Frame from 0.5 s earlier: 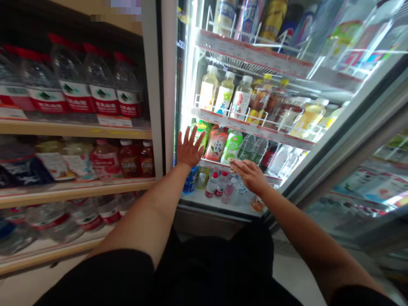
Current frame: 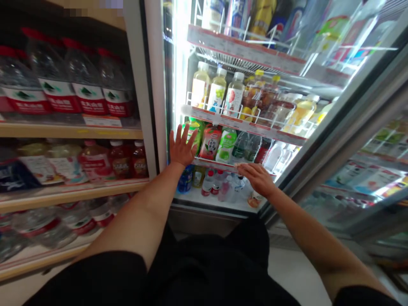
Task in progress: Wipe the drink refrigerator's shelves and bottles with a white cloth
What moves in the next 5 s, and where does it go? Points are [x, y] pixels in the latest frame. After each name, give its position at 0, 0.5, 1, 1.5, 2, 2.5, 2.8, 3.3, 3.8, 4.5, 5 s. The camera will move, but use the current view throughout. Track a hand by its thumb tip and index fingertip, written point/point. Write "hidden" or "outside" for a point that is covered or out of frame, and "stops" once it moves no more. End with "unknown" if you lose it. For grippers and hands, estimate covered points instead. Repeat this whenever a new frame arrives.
white cloth: [241, 169] [262, 176] [266, 172] [260, 149] [236, 135] [234, 103] [231, 91] [227, 80] [258, 79] [308, 110] [288, 137]
right hand: [248, 173]/[238, 167] [264, 180]/[255, 174] [269, 175]/[262, 169] [260, 156]/[256, 147] [238, 144]/[233, 134] [237, 120]/[230, 101] [235, 104]/[228, 83] [233, 93]/[229, 72] [262, 95]/[264, 73] [301, 122]/[314, 106] [287, 145]/[292, 130]

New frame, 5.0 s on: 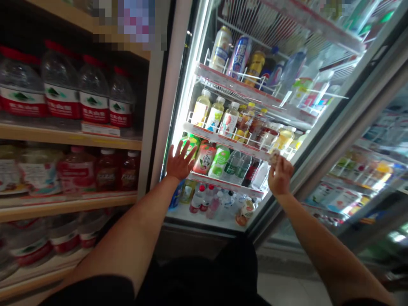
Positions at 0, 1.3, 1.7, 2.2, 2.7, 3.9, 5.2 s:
white cloth: [275, 159] [217, 138] [227, 136] [221, 108] [206, 101] [208, 95] [215, 154]
left hand: [193, 159]/[196, 148] [226, 152]/[239, 146] [229, 149]/[239, 149] [217, 127]/[230, 118] [212, 125]/[216, 110] [216, 124]/[219, 105] [212, 172]/[221, 162]
right hand: [274, 166]/[278, 154] [230, 145]/[226, 132] [261, 145]/[269, 133] stops

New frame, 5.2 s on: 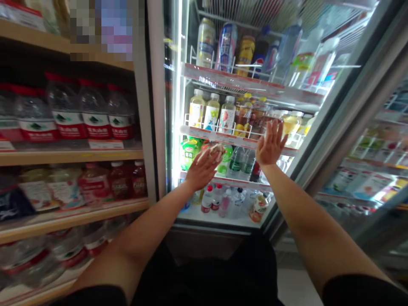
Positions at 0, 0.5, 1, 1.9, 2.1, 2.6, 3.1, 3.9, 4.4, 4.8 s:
white cloth: [214, 152] [206, 166] [206, 164] [201, 182] [197, 166] [212, 188] [189, 185] [176, 155] [207, 156] [224, 144]
left hand: [214, 170]/[222, 159] [205, 181]/[213, 173] [205, 179]/[214, 170] [199, 197]/[206, 184] [199, 181]/[203, 167] [207, 203]/[217, 194] [193, 198]/[198, 184] [187, 168]/[184, 153] [213, 172]/[215, 158] [229, 159]/[221, 140]
right hand: [262, 138]/[267, 122] [261, 137]/[267, 122] [261, 137]/[267, 123] [261, 138]/[267, 123] [261, 138]/[267, 123] [261, 138]/[266, 123] [261, 137]/[266, 124] [260, 138]/[266, 123] [261, 137]/[267, 122] [225, 158]/[220, 142]

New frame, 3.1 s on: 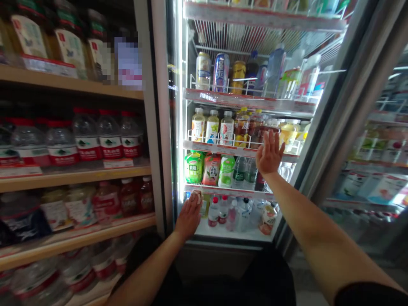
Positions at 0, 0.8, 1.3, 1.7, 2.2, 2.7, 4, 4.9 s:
white cloth: [196, 198] [182, 169] [211, 168] [226, 156] [255, 130] [268, 130] [263, 130] [230, 141]
left hand: [200, 210]/[204, 196] [193, 181]/[189, 167] [218, 183]/[218, 170] [231, 170]/[223, 153] [206, 165]/[205, 152] stops
right hand: [261, 147]/[264, 134] [260, 147]/[264, 133] [261, 146]/[264, 132] [228, 169]/[222, 155] [254, 147]/[250, 130] [266, 146]/[264, 131] [266, 145]/[266, 127] [237, 152]/[225, 140]

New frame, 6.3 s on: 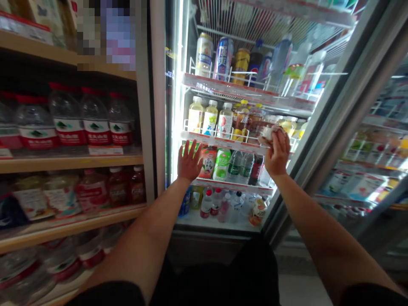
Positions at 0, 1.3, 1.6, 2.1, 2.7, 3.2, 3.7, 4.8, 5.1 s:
white cloth: [271, 134] [270, 153] [230, 163] [279, 159] [218, 184] [271, 176] [231, 172] [275, 154] [270, 171]
right hand: [270, 149]/[271, 132] [268, 162]/[271, 147] [237, 173]/[227, 161] [278, 169]/[282, 153] [227, 192]/[216, 183] [272, 184]/[275, 171] [239, 180]/[231, 169] [272, 165]/[274, 150] [272, 179]/[276, 167]

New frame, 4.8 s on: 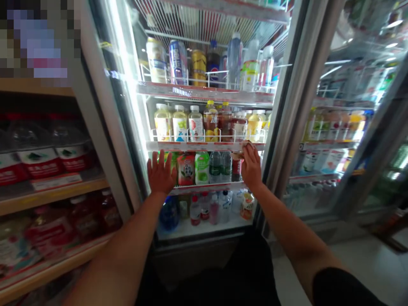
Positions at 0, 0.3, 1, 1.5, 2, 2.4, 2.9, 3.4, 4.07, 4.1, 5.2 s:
white cloth: [245, 150] [245, 167] [257, 167] [248, 169] [250, 161] [218, 165] [201, 152] [209, 133] [273, 113] [273, 113] [204, 130]
left hand: [175, 168]/[171, 153] [174, 167]/[170, 152] [174, 167]/[169, 152] [174, 166]/[167, 149] [174, 166]/[167, 150] [173, 167]/[169, 154] [174, 168]/[170, 155] [175, 155]/[176, 140] [177, 154]/[174, 140] [177, 154]/[174, 140] [172, 155]/[175, 142]
right hand: [245, 161]/[244, 147] [249, 174]/[249, 162] [258, 176]/[258, 163] [251, 178]/[251, 166] [252, 168]/[257, 155] [223, 173]/[217, 162] [208, 158]/[196, 150] [215, 144]/[206, 136] [272, 120]/[273, 110] [272, 121]/[274, 110] [210, 138]/[196, 129]

